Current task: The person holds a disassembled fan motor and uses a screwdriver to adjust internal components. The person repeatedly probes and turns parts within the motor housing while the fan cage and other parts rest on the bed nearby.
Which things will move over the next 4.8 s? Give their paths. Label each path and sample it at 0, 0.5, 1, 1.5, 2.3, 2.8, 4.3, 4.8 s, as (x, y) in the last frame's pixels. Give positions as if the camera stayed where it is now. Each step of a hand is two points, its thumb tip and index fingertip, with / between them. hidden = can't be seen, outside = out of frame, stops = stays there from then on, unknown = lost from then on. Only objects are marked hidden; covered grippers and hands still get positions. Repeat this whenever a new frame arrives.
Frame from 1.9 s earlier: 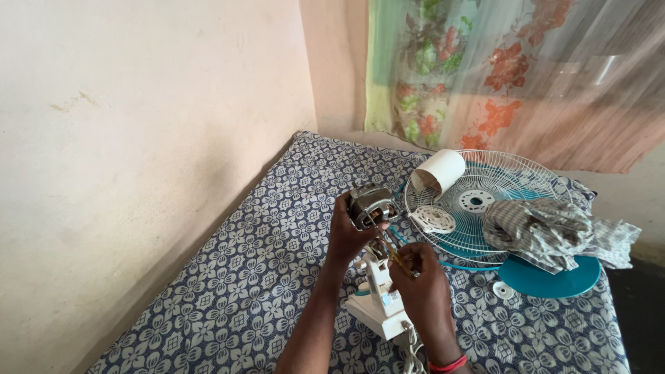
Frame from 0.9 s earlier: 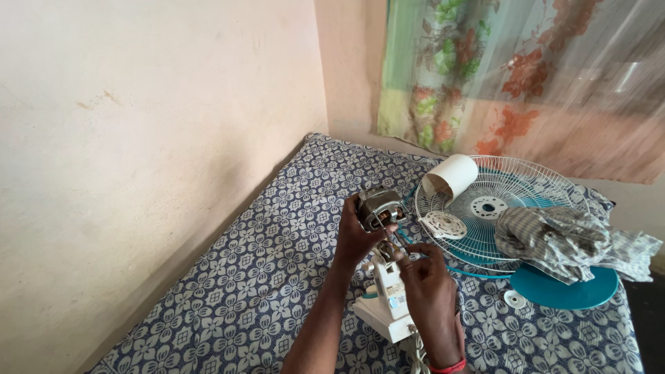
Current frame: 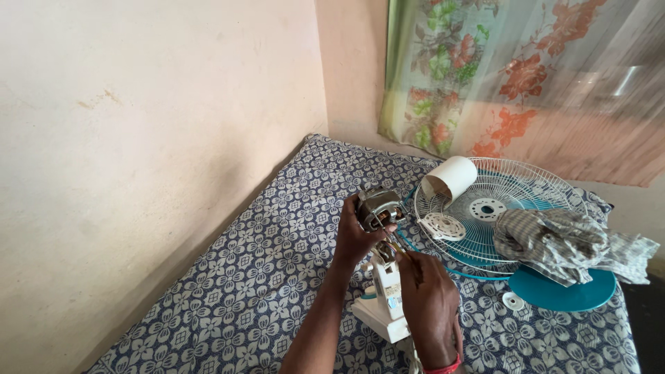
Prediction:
right hand: (404, 260)/(411, 258) (403, 259)/(413, 256) (399, 259)/(407, 258) (398, 263)/(410, 259) (397, 264)/(405, 254) (407, 269)/(415, 258) (406, 261)/(421, 246) (405, 257)/(411, 249)

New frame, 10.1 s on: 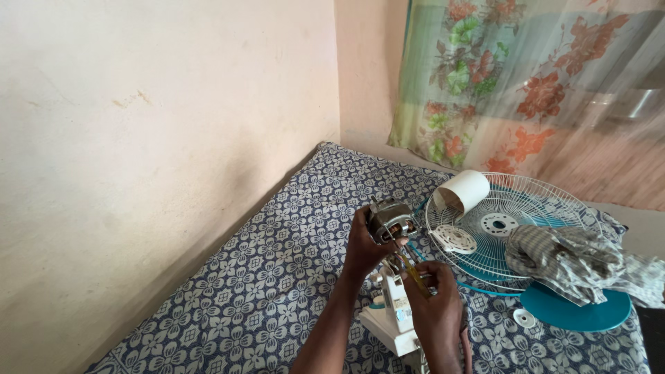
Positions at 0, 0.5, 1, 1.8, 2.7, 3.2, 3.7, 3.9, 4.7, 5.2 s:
right hand: (406, 276)/(422, 270) (404, 274)/(419, 271) (421, 265)/(428, 265) (411, 277)/(425, 271) (414, 270)/(425, 265) (419, 268)/(424, 267) (418, 269)/(422, 267) (411, 271)/(425, 267) (407, 272)/(416, 270) (407, 278)/(420, 274)

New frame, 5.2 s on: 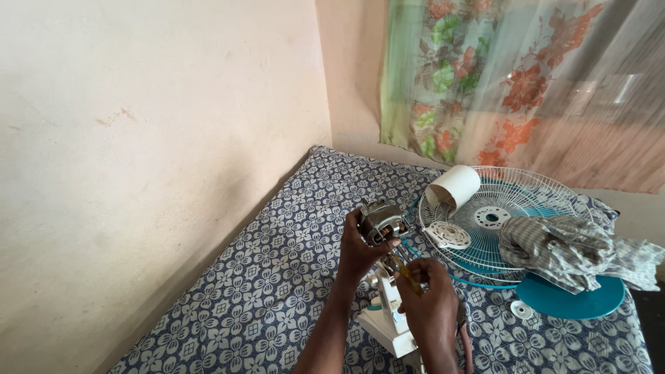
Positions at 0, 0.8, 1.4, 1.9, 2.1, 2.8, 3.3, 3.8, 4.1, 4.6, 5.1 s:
yellow-handled screwdriver: (403, 269) (435, 265) (426, 255) (424, 255) (425, 252) stops
right hand: (401, 276)/(414, 271) (430, 271)/(442, 264) (424, 264)/(431, 254) (422, 261)/(431, 250) (426, 257)/(434, 252) (416, 257)/(425, 249) (421, 253)/(420, 254) (433, 248)/(421, 257) (416, 254)/(422, 253) (430, 247)/(421, 260) (420, 251)/(424, 247)

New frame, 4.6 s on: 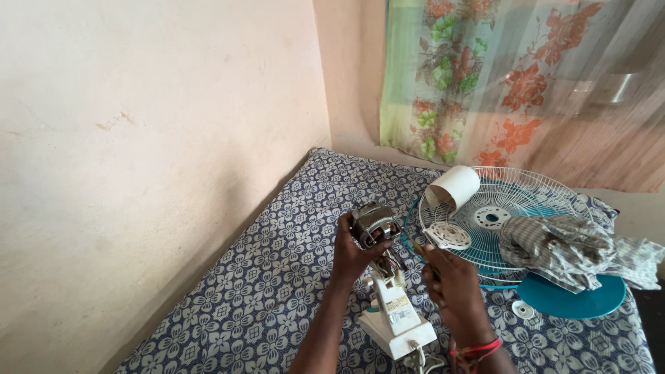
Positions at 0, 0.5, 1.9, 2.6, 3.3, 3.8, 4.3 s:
right hand: (429, 250)/(420, 262) (420, 254)/(424, 249) (425, 255)/(429, 248) (422, 258)/(425, 247) (417, 259)/(420, 249) (435, 247)/(420, 252) (422, 257)/(425, 251)

